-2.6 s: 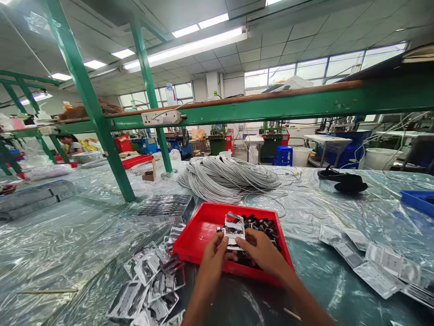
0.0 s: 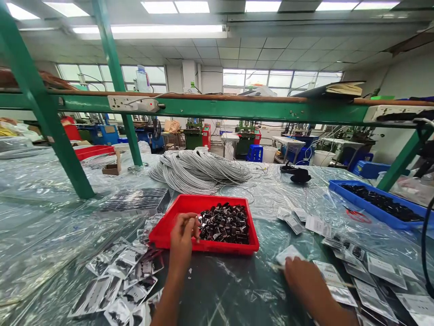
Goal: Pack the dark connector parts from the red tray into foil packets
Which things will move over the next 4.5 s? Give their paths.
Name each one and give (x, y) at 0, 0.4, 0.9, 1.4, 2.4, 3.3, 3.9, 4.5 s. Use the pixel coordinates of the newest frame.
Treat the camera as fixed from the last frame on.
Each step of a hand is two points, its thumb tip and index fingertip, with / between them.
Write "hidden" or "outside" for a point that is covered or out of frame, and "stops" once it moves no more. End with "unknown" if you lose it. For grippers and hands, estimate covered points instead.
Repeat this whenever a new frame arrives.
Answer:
wooden stick: (278, 274) (286, 281) (259, 258) (268, 281) (268, 261) (290, 273) (271, 271) (254, 269)
silver foil packet: (267, 273) (248, 293) (240, 307) (243, 303) (248, 308) (255, 299) (232, 260) (220, 242)
left hand: (196, 219)/(197, 218) outside/(226, 277) outside/(235, 295) outside/(236, 302) (253, 323)/(240, 290) (261, 312)/(248, 285) (230, 244)/(232, 246) (220, 224)/(220, 229)

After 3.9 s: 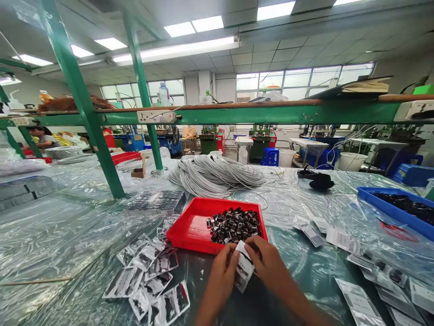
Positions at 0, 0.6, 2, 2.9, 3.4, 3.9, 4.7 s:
wooden stick: (284, 279) (265, 272) stops
silver foil packet: (243, 265) (231, 245) (231, 229) (228, 240) (227, 242) (227, 225) (223, 227)
left hand: (240, 249)/(243, 251) (231, 228)/(232, 233) (227, 227)/(230, 229) (226, 230)/(227, 238) (227, 230)/(225, 240) (223, 226)/(222, 226) (224, 228)/(221, 237)
right hand: (245, 245)/(243, 250) (228, 229)/(232, 231) (232, 222)/(229, 225) (226, 233)/(231, 232) (230, 235)/(225, 233) (230, 225)/(229, 228) (229, 226)/(234, 223)

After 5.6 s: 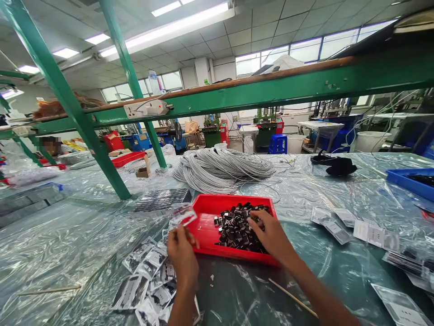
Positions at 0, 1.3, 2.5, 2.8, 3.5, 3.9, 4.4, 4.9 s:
wooden stick: (293, 297) (366, 323) (319, 291) (315, 294) (337, 280) (332, 291) (328, 287) (312, 279)
silver foil packet: (400, 306) (400, 306) outside outside outside outside outside outside
left hand: (183, 224)/(185, 232) outside/(272, 313) outside outside outside/(291, 319) outside outside/(294, 325) outside/(288, 317)
right hand: (250, 216)/(248, 212) (318, 304)/(310, 323) (290, 293)/outside (282, 298)/outside (306, 280)/(327, 315) (305, 301)/outside (305, 299)/outside unknown

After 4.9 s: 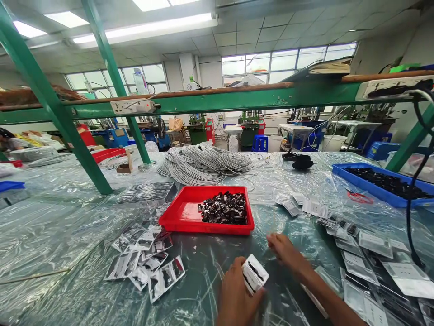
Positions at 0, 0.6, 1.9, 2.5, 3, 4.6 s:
silver foil packet: (254, 273) (216, 217) (212, 212) (210, 221) (206, 216) (165, 204)
left hand: (259, 292)/(249, 265) (214, 206)/(216, 210) (205, 208)/(209, 210) (207, 210)/(208, 219) (201, 208)/(202, 217) (163, 209)/(170, 214)

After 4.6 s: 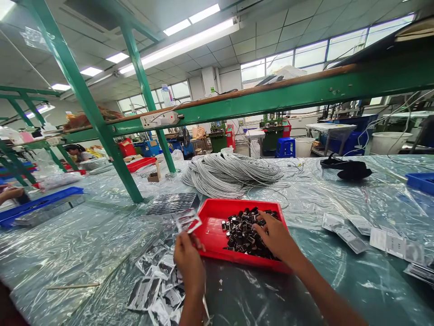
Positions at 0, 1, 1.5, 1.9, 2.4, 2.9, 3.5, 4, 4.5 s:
wooden stick: hidden hidden hidden (313, 286) (315, 299) outside (332, 301) (326, 294) (337, 324)
silver foil packet: (189, 222) (203, 234) (211, 236) stops
silver foil packet: (353, 239) (351, 239) (342, 298) outside outside outside outside outside outside
left hand: (186, 230)/(193, 236) (186, 229)/(193, 222) outside/(275, 318) outside/(287, 316) outside outside outside outside outside
right hand: (256, 220)/(254, 213) (353, 251)/(356, 245) unknown

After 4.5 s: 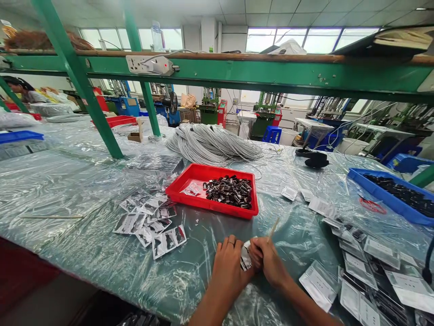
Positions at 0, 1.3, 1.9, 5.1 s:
wooden stick: (271, 235) (290, 222) (277, 222) hidden
silver foil packet: (247, 255) (255, 255) (220, 199) hidden
left hand: (253, 265)/(246, 251) (259, 266)/(252, 245) (219, 188)/(221, 191) unknown
right hand: (251, 238)/(261, 257) (274, 227)/(282, 243) (224, 195)/(220, 188) unknown

